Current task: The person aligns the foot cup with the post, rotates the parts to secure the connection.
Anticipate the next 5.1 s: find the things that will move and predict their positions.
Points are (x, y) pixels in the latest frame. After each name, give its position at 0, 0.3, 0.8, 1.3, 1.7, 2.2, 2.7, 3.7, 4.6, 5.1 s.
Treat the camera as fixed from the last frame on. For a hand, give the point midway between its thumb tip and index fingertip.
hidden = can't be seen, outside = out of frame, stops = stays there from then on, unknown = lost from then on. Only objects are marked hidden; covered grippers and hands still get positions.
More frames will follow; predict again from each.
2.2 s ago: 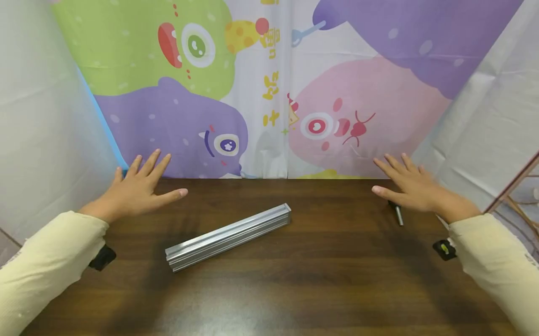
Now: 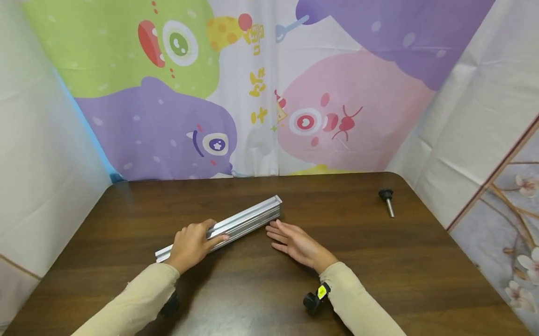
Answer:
silver aluminum extrusion post: (221, 231) (219, 229) (219, 228) (220, 224) (233, 213) (244, 199) (254, 200) (259, 209) stops
left hand: (223, 229) (221, 227) (221, 226) (219, 223) (225, 215) (238, 208) (250, 212) (260, 222) (258, 228) (259, 229)
right hand: (271, 219) (264, 215) (257, 206) (255, 201) (259, 185) (259, 166) (262, 166) (256, 184) (257, 190) (260, 190)

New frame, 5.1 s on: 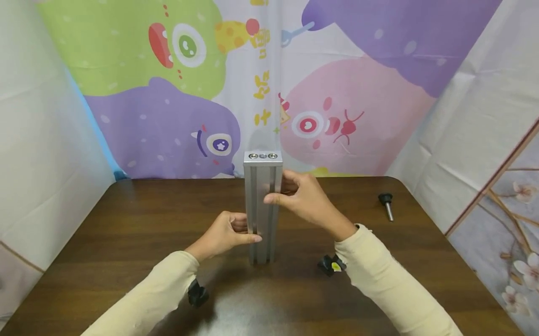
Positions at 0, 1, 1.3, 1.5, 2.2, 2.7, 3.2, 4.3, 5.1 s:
black foot cup with threaded stem: (387, 203) (387, 203) (385, 199) (385, 201) (384, 204) (378, 205) (363, 202) (331, 190) (292, 134)
right hand: (263, 189) (372, 187) (375, 191) (378, 195) (377, 201) (373, 199) (359, 191) (336, 182) (319, 125)

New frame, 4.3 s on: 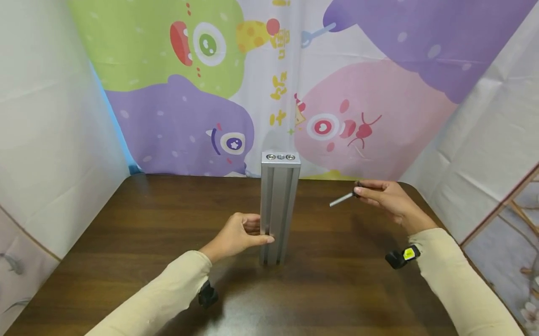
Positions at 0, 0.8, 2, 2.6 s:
black foot cup with threaded stem: (350, 194) (334, 137) (290, 121) (283, 122)
right hand: (350, 185) (339, 128) (282, 114) (270, 122)

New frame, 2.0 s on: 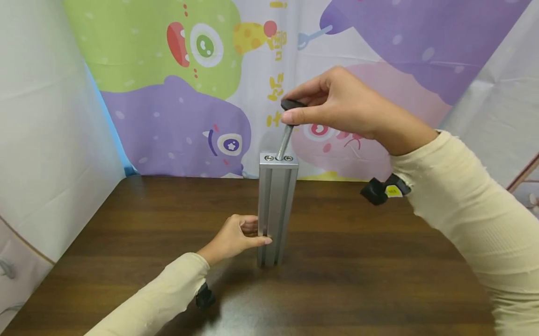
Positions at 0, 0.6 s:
right hand: (280, 115) (269, 123)

